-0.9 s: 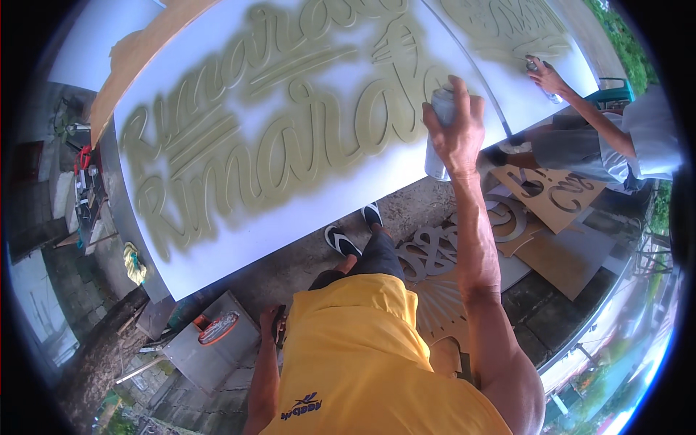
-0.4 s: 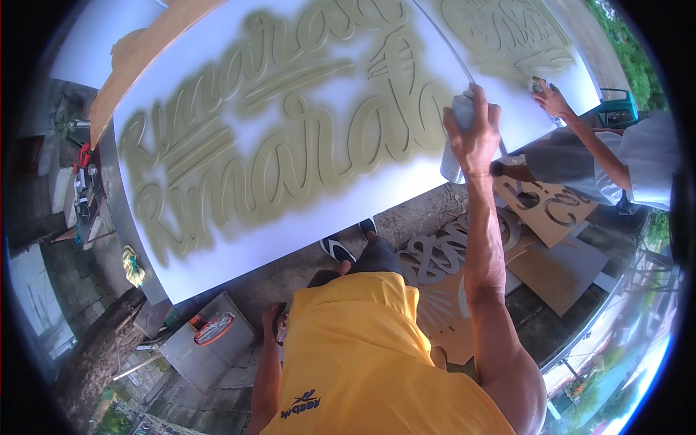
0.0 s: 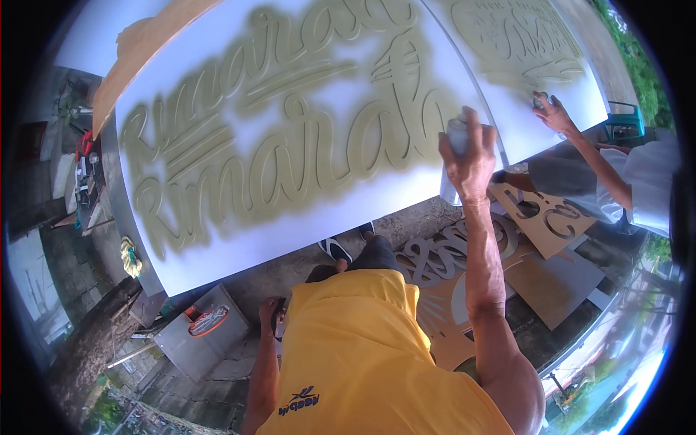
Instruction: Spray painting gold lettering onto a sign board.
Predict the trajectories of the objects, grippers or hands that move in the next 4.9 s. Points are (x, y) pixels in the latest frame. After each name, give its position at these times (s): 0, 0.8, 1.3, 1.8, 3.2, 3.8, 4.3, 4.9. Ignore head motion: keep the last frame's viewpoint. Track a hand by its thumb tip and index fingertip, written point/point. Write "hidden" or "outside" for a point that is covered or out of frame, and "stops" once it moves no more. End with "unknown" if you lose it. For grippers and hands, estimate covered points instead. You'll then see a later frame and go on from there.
silver spray paint can: (455, 159) (414, 244) (361, 277) (366, 250) (407, 257) (403, 237) (402, 246) (407, 235)
left hand: (276, 299)/(281, 297) (263, 290)/(268, 290) (224, 287)/(228, 289) (234, 287)/(238, 283) (239, 284)/(242, 278) (239, 291)/(241, 285) (239, 292)/(240, 287) (240, 297)/(241, 298)
right hand: (447, 136)/(470, 106) (416, 210)/(464, 191) (363, 251)/(390, 234) (361, 226)/(385, 202) (407, 232)/(440, 214) (402, 211)/(429, 189) (397, 218)/(421, 194) (401, 207)/(426, 181)

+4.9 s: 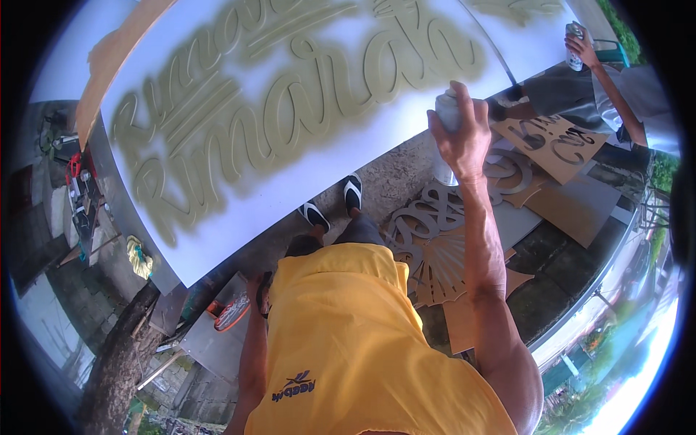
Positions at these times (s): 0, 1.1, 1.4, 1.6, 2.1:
silver spray paint can: (446, 139) (414, 304) (362, 314) (372, 274) (355, 219)
left hand: (265, 274)/(267, 275) (238, 276)/(241, 275) (240, 267)/(243, 269) (239, 271)/(242, 274) (237, 276)/(242, 279)
right hand: (432, 114)/(453, 81) (446, 320)/(444, 273) (403, 324)/(425, 270) (382, 264)/(428, 232) (351, 189)/(385, 166)

